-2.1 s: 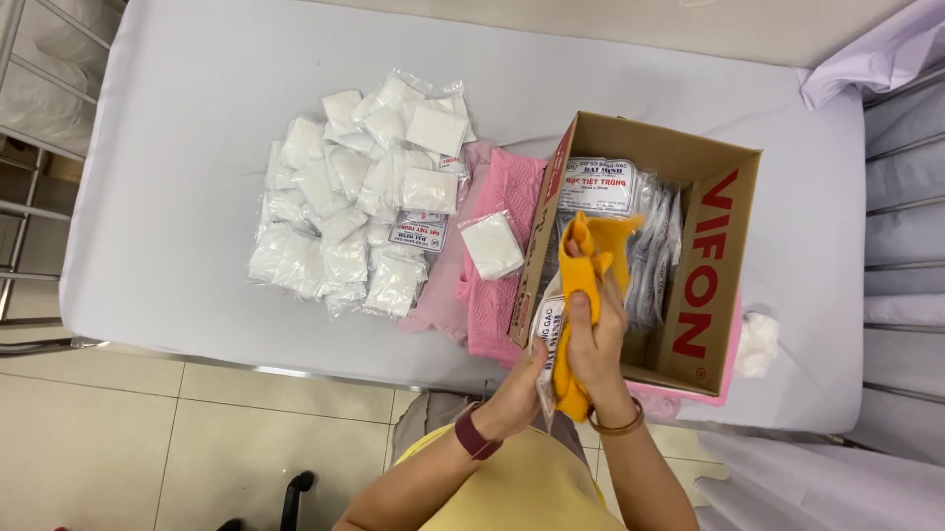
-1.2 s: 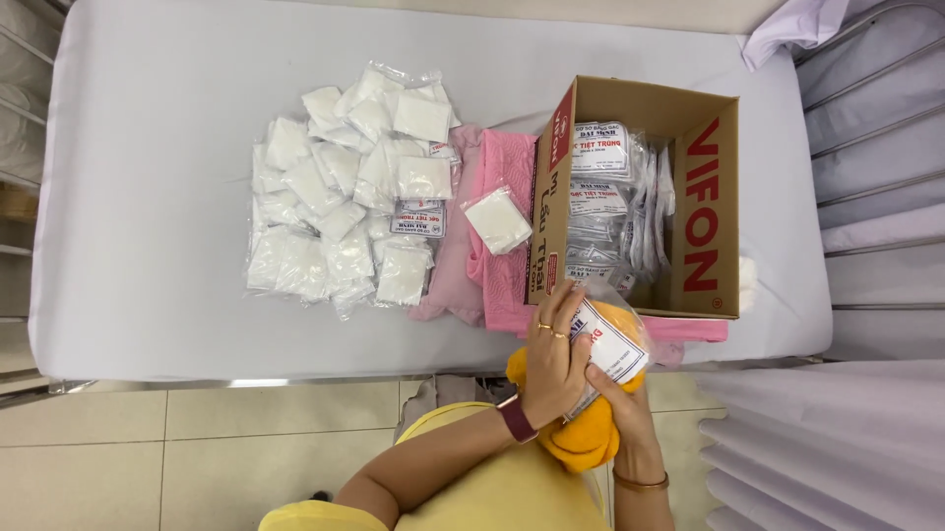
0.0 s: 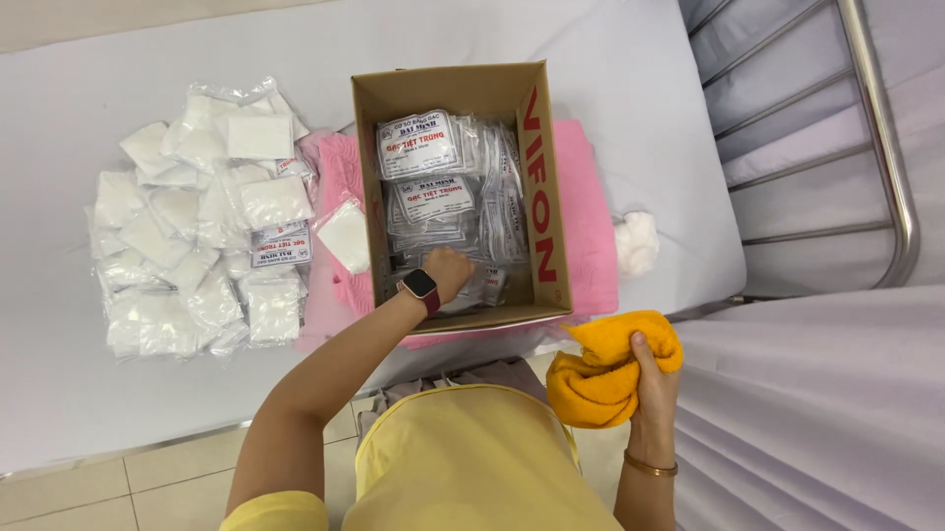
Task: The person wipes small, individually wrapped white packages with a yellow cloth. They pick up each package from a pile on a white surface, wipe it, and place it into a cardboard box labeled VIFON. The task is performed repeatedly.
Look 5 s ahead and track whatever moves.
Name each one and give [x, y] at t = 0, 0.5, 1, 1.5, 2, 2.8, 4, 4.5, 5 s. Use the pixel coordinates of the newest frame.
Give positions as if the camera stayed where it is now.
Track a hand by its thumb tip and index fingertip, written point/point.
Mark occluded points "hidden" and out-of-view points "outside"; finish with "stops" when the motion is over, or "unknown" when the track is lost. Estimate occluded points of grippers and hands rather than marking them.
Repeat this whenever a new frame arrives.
yellow cloth: [608, 369] [629, 344] [617, 356] [608, 354] [577, 317] [442, 274] [540, 351] stops
wrapped white gauze packet: [470, 289] [455, 305] [455, 301] [448, 315] stops
wrapped white gauze packet: [345, 236] [345, 236] [345, 236] [352, 233] [298, 218] [464, 223] [435, 190] [429, 209] [429, 209]
left hand: [450, 277]/[458, 274] [436, 289]/[441, 290] [442, 279]/[446, 273] [376, 228]/[327, 217] [313, 243]/[295, 211] [427, 248]/[468, 241] [411, 190]/[416, 185] [394, 192]/[401, 188] [280, 331]/[245, 316]
right hand: [640, 335]/[639, 324] [653, 311]/[651, 301] [654, 324]/[656, 311] [655, 331]/[663, 312] [621, 315]/[615, 282] [423, 314]/[433, 267] [561, 323]/[566, 306] [580, 322]/[583, 307] [560, 318]/[565, 302]

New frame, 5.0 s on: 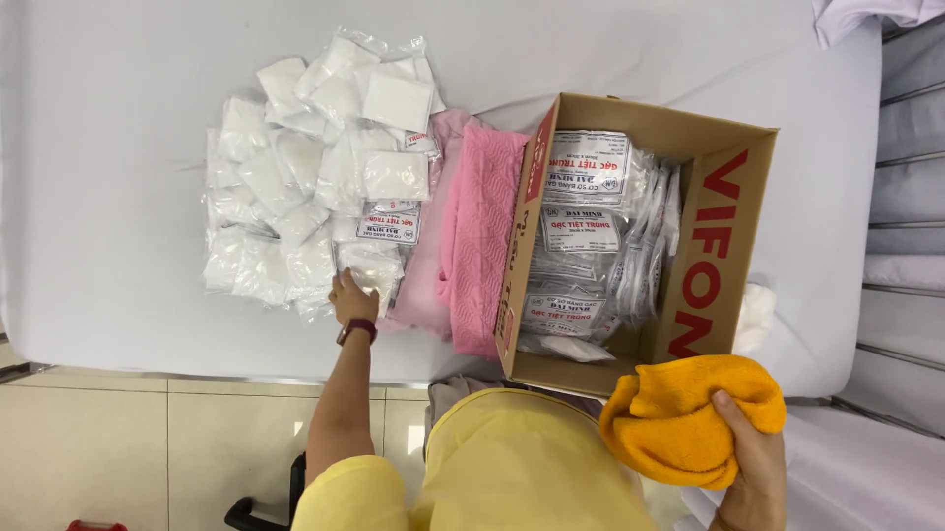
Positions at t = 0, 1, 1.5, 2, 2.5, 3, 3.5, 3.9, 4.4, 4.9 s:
yellow cloth: [688, 417] [651, 372] [704, 341] [687, 339] [627, 397] [672, 423] [745, 468] [732, 454] [728, 444] [709, 437]
wrapped white gauze packet: [372, 271] [560, 307] [657, 363] [636, 278] [640, 315] [622, 335] [642, 309] [621, 315] [642, 317] [633, 332]
left hand: [375, 291]/[346, 267] [562, 350]/[564, 282] [645, 392]/[672, 360] [630, 329]/[662, 313] [640, 320]/[634, 289] [613, 294]/[604, 290] [628, 311]/[657, 303] [616, 327]/[619, 324] [638, 335]/[658, 331] [381, 272]/[380, 280]
right hand: [719, 393]/[721, 375] [675, 410]/[692, 367] [709, 342]/[710, 310] [647, 365]/[670, 320] [635, 357]/[647, 312] [674, 404]/[679, 381] [755, 449]/[764, 425] [743, 439]/[753, 418] [746, 429]/[755, 408] [728, 416]/[736, 396]

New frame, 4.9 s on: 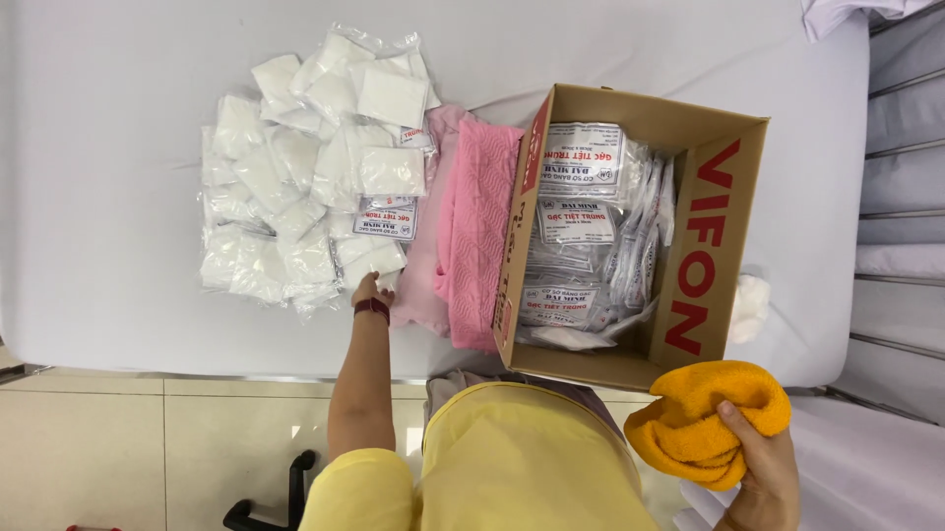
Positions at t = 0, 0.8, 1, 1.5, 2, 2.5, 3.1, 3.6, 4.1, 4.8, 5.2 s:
yellow cloth: [706, 422] [682, 376] [664, 347] [629, 366] [631, 327] [680, 315] [634, 335] [620, 371] [662, 397] [709, 425] [686, 403]
wrapped white gauze packet: [374, 264] [438, 283] [521, 336] [653, 313] [605, 273] [649, 359] [641, 333] [635, 311] [627, 292] [633, 309] [620, 314]
left hand: [376, 272]/[376, 280] [419, 283]/[405, 266] [502, 296]/[522, 266] [630, 323]/[655, 305] [602, 291]/[627, 278] [665, 403]/[667, 323] [613, 319]/[630, 277] [584, 290]/[621, 245] [615, 271]/[608, 262] [637, 300]/[639, 296] [389, 182]/[380, 173]
right hand: [723, 400]/[731, 380] [704, 364]/[709, 341] [677, 354]/[683, 324] [587, 407]/[611, 350] [607, 360]/[629, 314] [692, 302]/[687, 277] [639, 350]/[646, 306] [589, 371]/[621, 315] [680, 374]/[685, 357] [733, 407]/[737, 391] [711, 379]/[715, 363]

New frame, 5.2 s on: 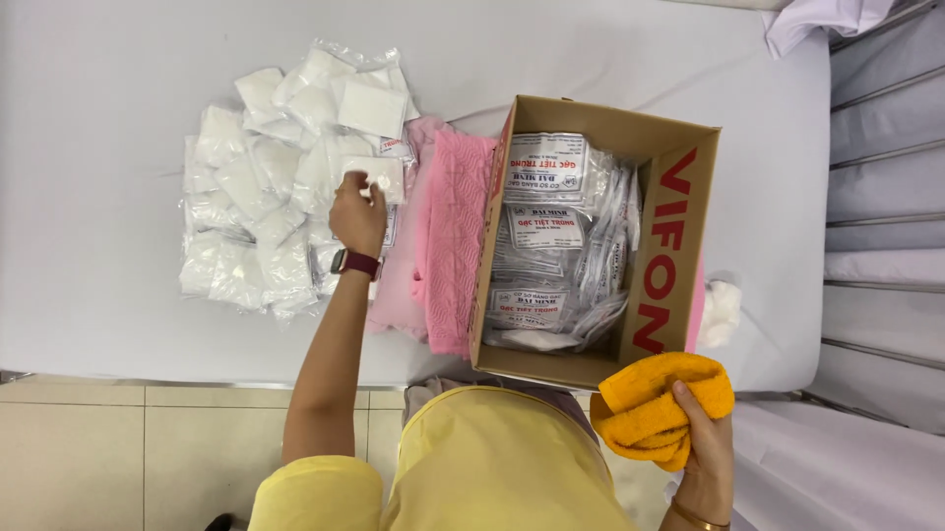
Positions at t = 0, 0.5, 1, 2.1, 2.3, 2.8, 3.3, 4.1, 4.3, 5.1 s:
yellow cloth: [659, 409] [641, 416] [623, 388] [563, 346] [607, 355] [594, 395] [650, 331] [616, 383] [650, 401] [646, 403]
wrapped white gauze packet: [374, 223] [371, 223] [426, 272] [557, 277] [613, 307] [574, 324] [615, 394] [587, 276] [582, 321] [540, 329]
left hand: [374, 185]/[366, 177] [392, 260]/[395, 243] [407, 272]/[386, 242] [532, 274]/[554, 235] [567, 334]/[605, 289] [570, 325]/[584, 264] [602, 384]/[640, 325] [572, 282]/[572, 262] [550, 314]/[560, 301] [493, 228]/[502, 202]
right hand: [682, 385]/[687, 370] [659, 388]/[667, 375] [641, 370]/[649, 353] [522, 378]/[551, 327] [575, 347]/[606, 300] [597, 344]/[604, 323] [649, 333]/[645, 301] [638, 361]/[647, 345] [685, 379]/[695, 366] [675, 379]/[681, 366]

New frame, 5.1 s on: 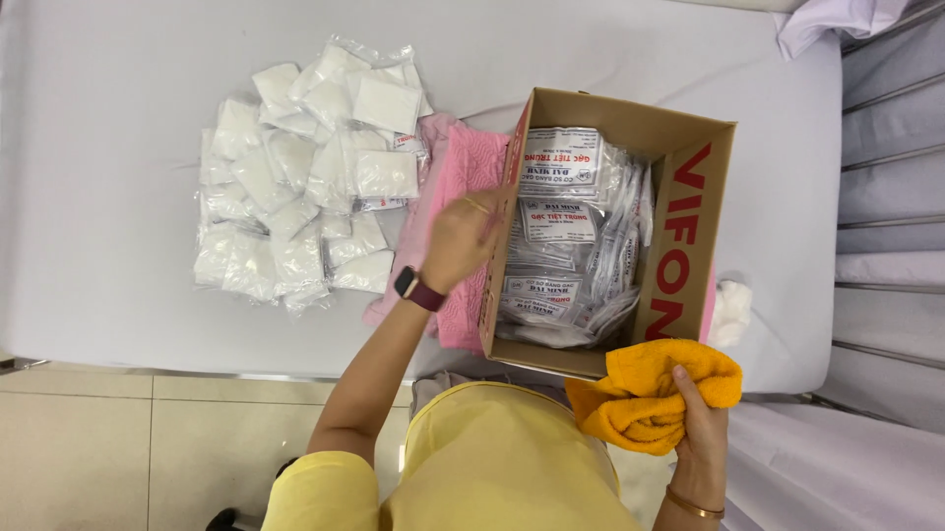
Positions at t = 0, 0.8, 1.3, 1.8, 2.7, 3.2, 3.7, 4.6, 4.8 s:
yellow cloth: [650, 394] [638, 391] [636, 384] [602, 323] [613, 342] [556, 369] [622, 375] [632, 380] [630, 377]
wrapped white gauze packet: [363, 271] [360, 263] [365, 269] [569, 315] [584, 319] [595, 281] [573, 251] [552, 209] [552, 209]
left hand: [501, 217]/[511, 190] [358, 266]/[368, 275] [361, 275]/[344, 275] [555, 344]/[559, 295] [571, 320]/[581, 293] [598, 295]/[588, 238] [562, 253]/[561, 244] [427, 189]/[416, 168] [325, 243]/[290, 231]
right hand: [679, 369]/[685, 357] [654, 363]/[658, 351] [655, 360]/[659, 346] [606, 338]/[596, 315] [673, 295]/[636, 265] [572, 333]/[580, 295] [637, 349]/[640, 334] stops

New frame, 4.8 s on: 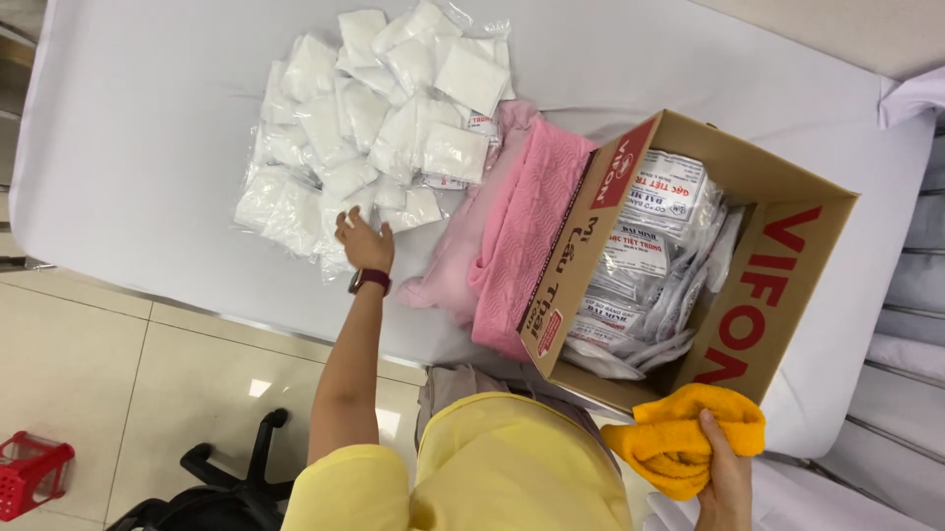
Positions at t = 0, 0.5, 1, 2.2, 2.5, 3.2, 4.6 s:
yellow cloth: [685, 440] [680, 445] [698, 413] [621, 410] [637, 422] [640, 453] [585, 336]
wrapped white gauze packet: [295, 218] [316, 217] [477, 274] [672, 369] [671, 320] [643, 262] [642, 249]
wrapped white gauze packet: [362, 239] [362, 239] [362, 239] [362, 239] [362, 239] [362, 239] [492, 304]
left hand: [388, 226]/[355, 207] [363, 241]/[349, 204] [466, 323]/[470, 263] [665, 378]/[669, 352] [646, 292]/[648, 279] [641, 317]/[652, 295] [443, 278]/[511, 279]
right hand: [707, 414]/[709, 402] [708, 417]/[710, 407] [739, 410]/[740, 388] [627, 382]/[647, 343] [650, 404]/[658, 382] [650, 441]/[656, 420] [580, 359]/[573, 330]

